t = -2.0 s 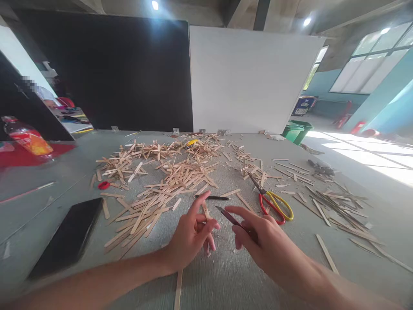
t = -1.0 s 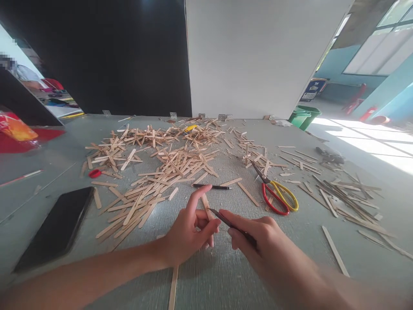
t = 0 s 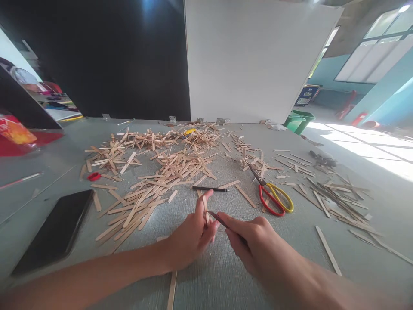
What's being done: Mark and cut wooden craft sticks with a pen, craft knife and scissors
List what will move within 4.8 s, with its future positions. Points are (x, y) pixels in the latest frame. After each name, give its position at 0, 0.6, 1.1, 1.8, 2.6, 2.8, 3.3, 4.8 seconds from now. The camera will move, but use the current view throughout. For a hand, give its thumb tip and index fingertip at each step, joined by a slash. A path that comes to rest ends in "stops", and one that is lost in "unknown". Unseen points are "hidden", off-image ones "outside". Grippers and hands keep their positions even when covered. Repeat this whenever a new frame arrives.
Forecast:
pink craft knife: (227, 226) (230, 224) (230, 226) (220, 220) (231, 217) (247, 192) (263, 204) (257, 238)
slotted wooden craft stick: (206, 213) (209, 210) (208, 212) (207, 209) (207, 201) (218, 199) (231, 235) (216, 207)
left hand: (220, 220)/(213, 193) (217, 217)/(212, 189) (219, 219)/(214, 193) (219, 217)/(213, 190) (215, 206)/(219, 199) (221, 207)/(225, 221) (234, 235)/(236, 270) (220, 223)/(220, 199)
right hand: (227, 231)/(215, 230) (231, 225)/(220, 233) (231, 228)/(222, 236) (232, 232)/(215, 210) (232, 223)/(218, 206) (251, 200)/(241, 194) (248, 216)/(255, 251) (241, 235)/(218, 234)

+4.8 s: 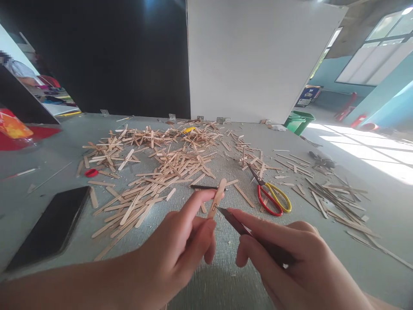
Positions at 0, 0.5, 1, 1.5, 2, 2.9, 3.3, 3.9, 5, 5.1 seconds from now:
pink craft knife: (255, 239) (253, 242) (244, 231) (239, 230) (234, 234) (251, 223) (253, 193) (260, 216) (258, 225) (260, 225)
slotted wooden craft stick: (214, 207) (214, 210) (212, 214) (210, 212) (209, 210) (205, 201) (215, 231) (219, 223) (224, 224) (225, 226)
left hand: (217, 223)/(218, 198) (210, 231)/(217, 198) (211, 232)/(212, 204) (208, 231)/(208, 204) (208, 225)/(205, 203) (208, 211)/(208, 199) (214, 228)/(202, 242) (219, 250)/(224, 237) (227, 264)/(233, 244) (227, 265)/(233, 243)
right hand: (239, 235)/(215, 233) (240, 237)/(216, 229) (231, 237)/(220, 257) (228, 230)/(219, 249) (225, 230)/(216, 244) (239, 220)/(229, 216) (245, 197)/(245, 200) (238, 205)/(232, 207) (229, 220)/(235, 231) (230, 220)/(236, 231)

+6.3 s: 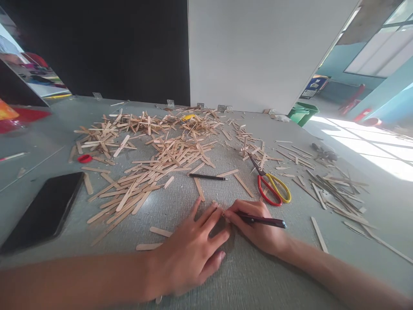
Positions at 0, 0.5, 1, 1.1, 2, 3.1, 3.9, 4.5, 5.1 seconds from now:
left hand: (225, 252)/(230, 233) (224, 253)/(231, 232) (223, 252)/(231, 231) (223, 252)/(231, 230) (230, 265)/(233, 238) (227, 266)/(235, 235) stops
right hand: (226, 213)/(233, 224) (227, 210)/(236, 223) (227, 211)/(235, 223) (227, 210)/(234, 222) (228, 213)/(244, 228) (227, 209)/(239, 223) (227, 209)/(239, 222) (227, 214)/(243, 226) (229, 211)/(245, 226)

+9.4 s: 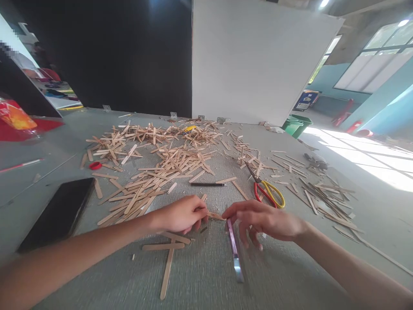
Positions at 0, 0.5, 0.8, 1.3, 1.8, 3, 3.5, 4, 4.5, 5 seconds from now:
pink craft knife: (234, 245) (249, 213) (264, 217) (250, 223) (249, 224) (255, 219) (222, 212) (232, 230) (224, 231) (224, 226)
slotted wooden craft stick: (212, 215) (221, 183) (227, 203) (230, 216) (229, 218) (213, 218) (212, 213) (215, 210) (217, 210) (215, 207)
left hand: (213, 214)/(204, 227) (211, 185)/(211, 208) (219, 203)/(219, 229) (225, 216)/(221, 244) (225, 219)/(219, 247) (214, 216)/(205, 233) (213, 209)/(208, 229) (213, 209)/(207, 228) stops
right hand: (236, 222)/(226, 224) (247, 200)/(249, 204) (277, 231)/(257, 202) (287, 255)/(254, 217) (283, 244)/(253, 219) (238, 220)/(234, 228) (243, 226)/(234, 230) (222, 220)/(233, 230) (217, 227)/(219, 241) (215, 220)/(221, 235)

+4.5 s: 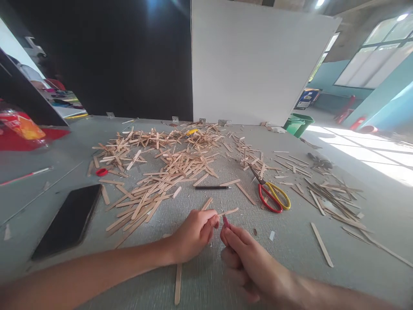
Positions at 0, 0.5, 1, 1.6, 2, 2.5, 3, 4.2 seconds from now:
pink craft knife: (231, 234) (231, 230) (236, 230) (237, 237) (245, 236) (249, 235) (250, 236) (238, 227)
slotted wooden craft stick: (223, 214) (222, 210) (222, 209) (222, 209) (223, 203) (234, 208) (235, 212) (226, 203)
left hand: (222, 215)/(213, 233) (221, 214)/(212, 232) (219, 213)/(211, 230) (219, 215)/(213, 233) (217, 213)/(221, 230) (221, 214)/(230, 224) (226, 220)/(231, 230) (221, 214)/(210, 231)
right hand: (224, 231)/(227, 245) (222, 224)/(229, 239) (226, 221)/(236, 235) (222, 222)/(232, 240) (234, 226)/(231, 240) (247, 238)/(237, 278) (256, 246)/(231, 276) (231, 231)/(237, 245)

